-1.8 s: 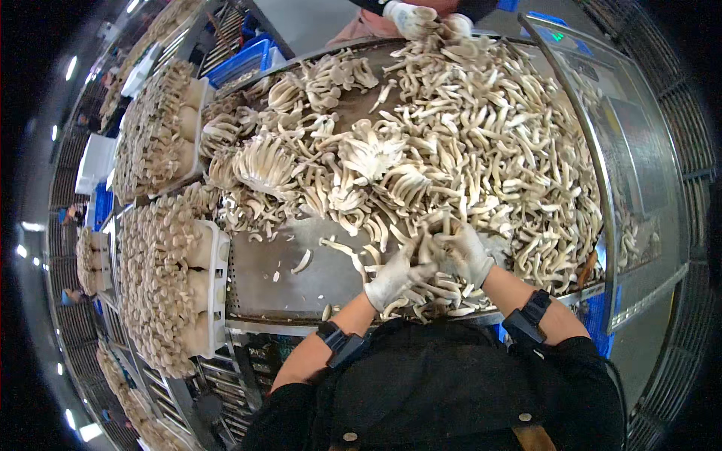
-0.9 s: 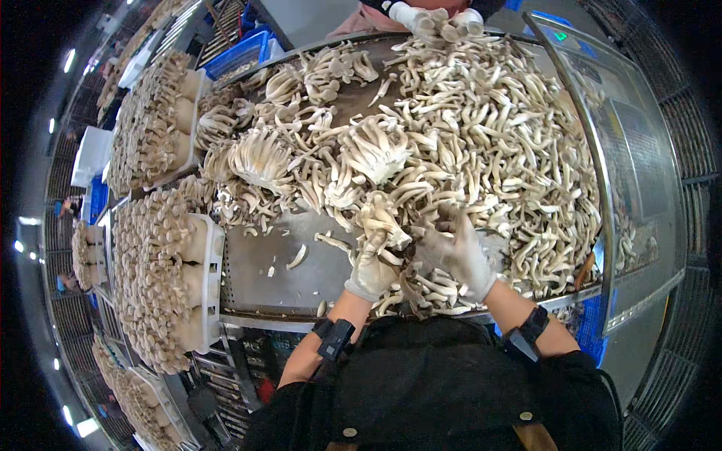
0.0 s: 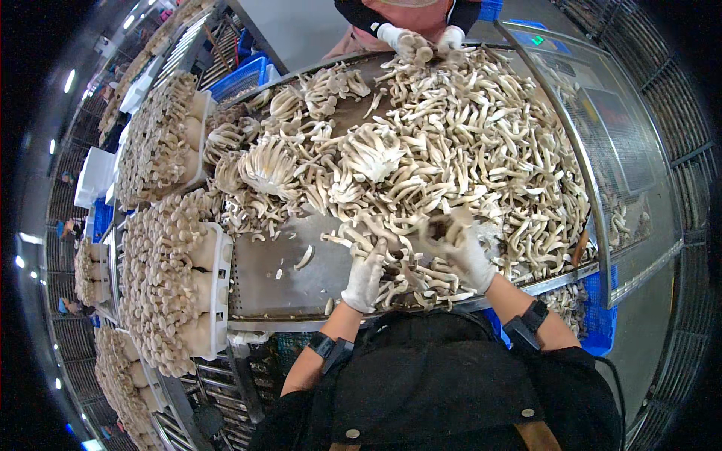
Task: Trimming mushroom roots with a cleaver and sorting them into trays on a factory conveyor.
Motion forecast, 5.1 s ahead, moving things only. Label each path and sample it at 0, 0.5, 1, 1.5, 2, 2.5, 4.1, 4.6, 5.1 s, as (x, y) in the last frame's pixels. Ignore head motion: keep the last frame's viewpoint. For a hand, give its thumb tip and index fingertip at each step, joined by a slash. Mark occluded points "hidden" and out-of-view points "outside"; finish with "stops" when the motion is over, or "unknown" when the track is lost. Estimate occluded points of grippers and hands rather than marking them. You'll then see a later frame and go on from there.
bunch of loose mushrooms: hidden hidden hidden hidden hidden (342, 192) (386, 226) (345, 249) hidden
left hand: (392, 261)/(393, 250) (389, 254)/(391, 243) (379, 222)/(371, 215) (381, 234)/(376, 207) (367, 265)/(361, 237) (411, 255)/(411, 239) (382, 258)/(381, 239) (332, 262)/(328, 249) (352, 209)/(350, 198)
right hand: (431, 246)/(433, 234) (437, 235)/(433, 215) (409, 208)/(401, 198) (498, 274)/(498, 247) (443, 283)/(448, 266) (494, 272)/(497, 260) (400, 238)/(406, 204) (431, 240)/(422, 212) (369, 178)/(371, 139)

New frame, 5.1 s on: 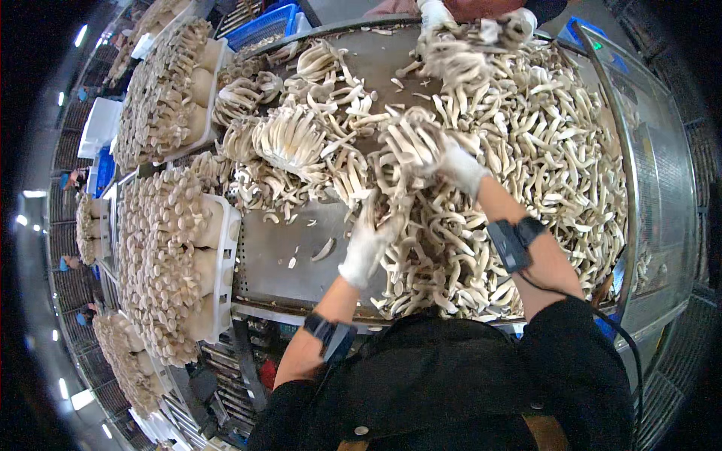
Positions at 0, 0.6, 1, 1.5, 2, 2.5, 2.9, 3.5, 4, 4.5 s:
thick-stemmed mushroom cluster: (412, 144) (391, 217) (401, 242) (449, 254) (453, 274) (412, 275) (399, 248) (384, 249) (372, 253) (409, 278)
left hand: (390, 211)/(388, 194) (393, 245)/(396, 212) (421, 281)/(416, 237) (439, 294)/(438, 253) (444, 312)/(439, 274) (396, 305)/(407, 258) (400, 287)/(396, 245) (386, 278)/(386, 235) (359, 277)/(377, 246) (380, 307)/(411, 261)
right hand: (415, 175)/(423, 126) (452, 250)/(450, 210) (456, 269)/(454, 238) (550, 331)/(548, 307) (482, 281)/(485, 248) (453, 289)/(452, 251) (451, 280)/(449, 268) (448, 290)/(441, 267) (497, 255)/(511, 215) (463, 285)/(455, 256)

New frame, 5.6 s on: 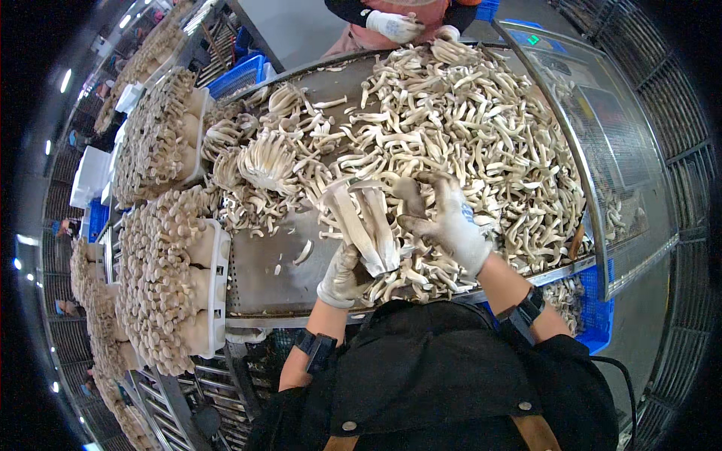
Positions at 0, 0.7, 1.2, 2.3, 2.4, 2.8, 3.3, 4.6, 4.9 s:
thick-stemmed mushroom cluster: (363, 223) (357, 236) (356, 210) (346, 201) (357, 200) (345, 201) (333, 193) (351, 208) hidden
left hand: (346, 250)/(374, 222) (339, 264)/(368, 235) (374, 239)/(364, 215) (370, 231)/(333, 204) (373, 235)/(334, 204) (370, 239)/(332, 200) (352, 224)/(339, 199) (351, 209)/(352, 195) (354, 251)/(357, 237)
right hand: (404, 223)/(422, 179) (413, 232)/(405, 206) (384, 244)/(390, 221) (384, 248)/(380, 221) (379, 235)/(379, 210) (385, 225)/(383, 196) (387, 231)/(383, 217) (423, 210)/(413, 192) (366, 303)/(359, 285)

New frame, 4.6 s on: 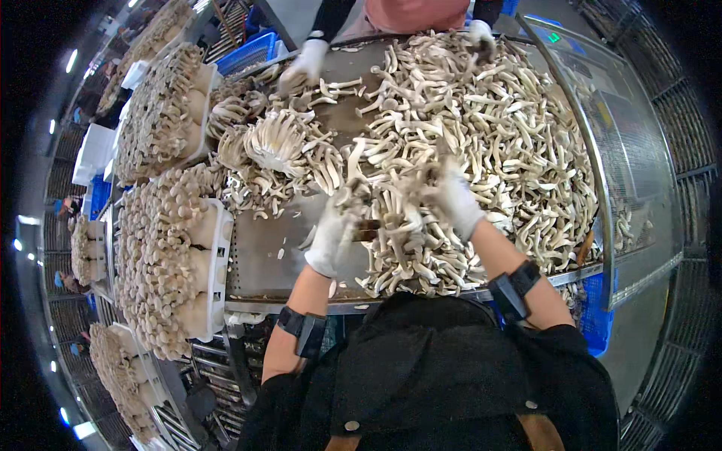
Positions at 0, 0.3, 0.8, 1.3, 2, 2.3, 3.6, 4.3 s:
large fan-shaped mushroom cluster: (279, 141) (279, 141) (279, 141) (279, 141) (280, 145) (341, 225) (356, 203) (326, 209)
left hand: (352, 202)/(353, 187) (354, 245)/(357, 230) (362, 184)/(356, 178) (354, 165)/(336, 136) (270, 166)/(267, 151) (337, 280)/(333, 254) (379, 223)/(373, 183) (303, 207)/(298, 192)
right hand: (425, 204)/(416, 185) (366, 297)/(358, 279) (446, 161)/(456, 148) (372, 203)/(376, 166) (289, 159)/(302, 132) (377, 255)/(368, 229) (406, 241)/(391, 213) (406, 239)/(398, 217)

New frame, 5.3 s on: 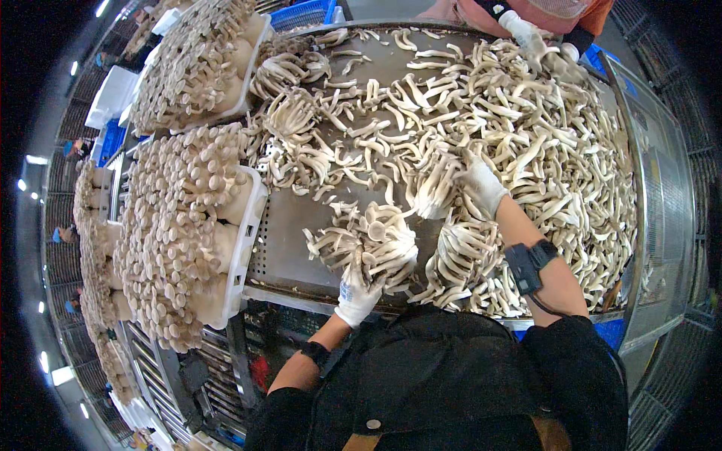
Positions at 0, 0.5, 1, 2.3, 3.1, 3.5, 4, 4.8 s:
large fan-shaped mushroom cluster: (379, 240) (377, 236) (403, 228) (489, 258) (497, 236) (514, 236) (507, 233) (500, 224)
left hand: (384, 278)/(358, 247) (385, 270)/(369, 239) (377, 248)/(350, 218) (485, 283)/(492, 253) (503, 274)/(493, 214) (503, 272)/(487, 212) (495, 249)/(483, 209) (505, 262)/(497, 209)
right hand: (448, 175)/(447, 154) (395, 226)/(393, 221) (571, 244)/(569, 235) (494, 283)/(501, 248) (542, 275)/(530, 240) (543, 256)/(541, 224) (541, 245)/(539, 214) (534, 234)/(529, 198)

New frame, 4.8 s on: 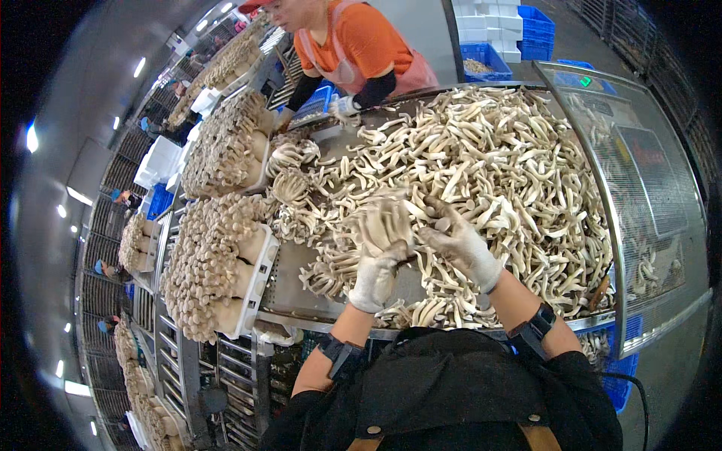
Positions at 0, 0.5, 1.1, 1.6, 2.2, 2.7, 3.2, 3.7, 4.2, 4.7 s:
large fan-shaped mushroom cluster: (381, 223) (390, 231) (371, 235) (388, 237) hidden hidden hidden hidden hidden hidden
small thin-stemmed mushroom clump: (332, 271) (332, 271) (332, 271) (332, 271) hidden hidden (317, 224) (324, 226) (348, 250) (359, 269)
left hand: (401, 254)/(390, 217) (403, 263)/(403, 229) (406, 252)/(399, 226) (378, 263)/(369, 235) (333, 260)/(326, 235) (313, 263)/(318, 262) (308, 252)/(313, 248) (314, 251)/(319, 238) (322, 264)/(339, 252) (350, 271)/(356, 265)
right hand: (424, 230)/(423, 206) (425, 235)/(426, 220) (437, 239)/(432, 221) (422, 234)/(414, 218) (384, 244)/(374, 226) (305, 249)/(301, 236) (312, 238)/(309, 227) (389, 220)/(390, 206) (346, 250)/(346, 233) (562, 339)/(568, 323)

